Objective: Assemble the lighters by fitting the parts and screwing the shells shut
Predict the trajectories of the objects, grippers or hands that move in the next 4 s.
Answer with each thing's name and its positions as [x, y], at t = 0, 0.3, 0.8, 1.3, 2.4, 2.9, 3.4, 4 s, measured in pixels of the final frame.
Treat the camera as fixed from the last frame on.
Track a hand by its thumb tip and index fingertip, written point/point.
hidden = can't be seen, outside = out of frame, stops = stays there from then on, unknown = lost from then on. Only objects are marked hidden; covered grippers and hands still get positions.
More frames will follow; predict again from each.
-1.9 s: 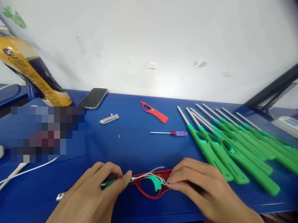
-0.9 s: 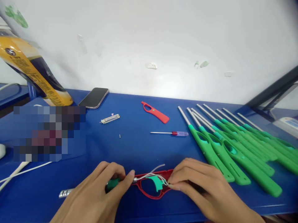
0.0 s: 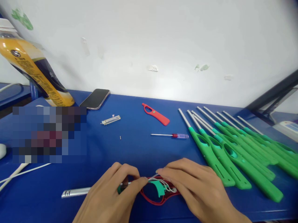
open red lighter body with metal nozzle: [148, 189] [150, 189] [148, 188] [143, 192] [167, 205] stops
clear lighter fuel tank: [111, 120] [111, 120] [111, 120] [111, 120] [160, 147] [196, 163] [186, 163] [189, 170]
tiny white plastic piece: [113, 116] [113, 116] [113, 116] [113, 116] [113, 116] hidden hidden [176, 158]
right hand: [174, 174]/[159, 173] [180, 176]/[158, 179] [180, 176]/[159, 179] [180, 176]/[167, 173] [162, 149]/[154, 135] [214, 171]/[189, 163] [189, 168]/[175, 157] [189, 174]/[176, 161]

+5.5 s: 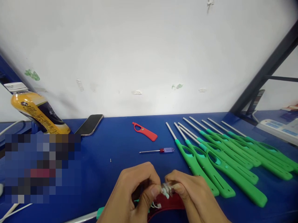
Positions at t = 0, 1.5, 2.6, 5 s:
open red lighter body with metal nozzle: [155, 209] [148, 207] [145, 206] [147, 210]
clear lighter fuel tank: [170, 188] [174, 187] [164, 189] [162, 201]
left hand: [166, 177]/[152, 201] [139, 195]/[149, 190] [139, 193]/[150, 193] [145, 206]/[152, 196]
right hand: [179, 186]/[165, 194] [158, 194]/[160, 193] [166, 181]/[183, 208] [160, 192]/[177, 218]

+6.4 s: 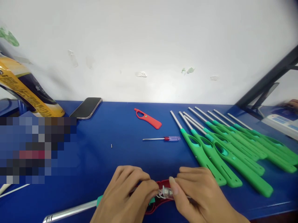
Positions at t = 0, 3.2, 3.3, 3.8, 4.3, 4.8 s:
clear lighter fuel tank: [169, 193] [170, 187] [169, 186] [169, 183] [168, 186] [167, 189]
left hand: [153, 190]/[157, 191] [142, 184]/[153, 188] [144, 184]/[154, 187] [145, 184]/[153, 185] [140, 188]/[153, 187] [139, 188]/[153, 187]
right hand: [171, 178]/[183, 206] [171, 193]/[166, 195] [173, 187]/[167, 190] [177, 181]/[171, 191] [177, 186]/[166, 188] [176, 188]/[166, 189]

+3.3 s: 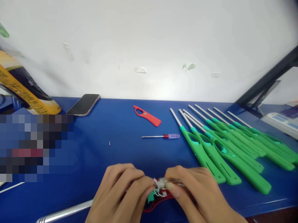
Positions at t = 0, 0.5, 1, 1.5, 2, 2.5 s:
left hand: [142, 182]/[152, 185] [143, 182]/[152, 183] [138, 186]/[151, 186] [137, 186]/[152, 186] [137, 187]/[152, 185] [139, 188]/[153, 186]
right hand: [172, 185]/[166, 189] [176, 180]/[170, 189] [176, 186]/[165, 187] [175, 187]/[165, 187] [174, 188]/[166, 194] [174, 188]/[167, 195]

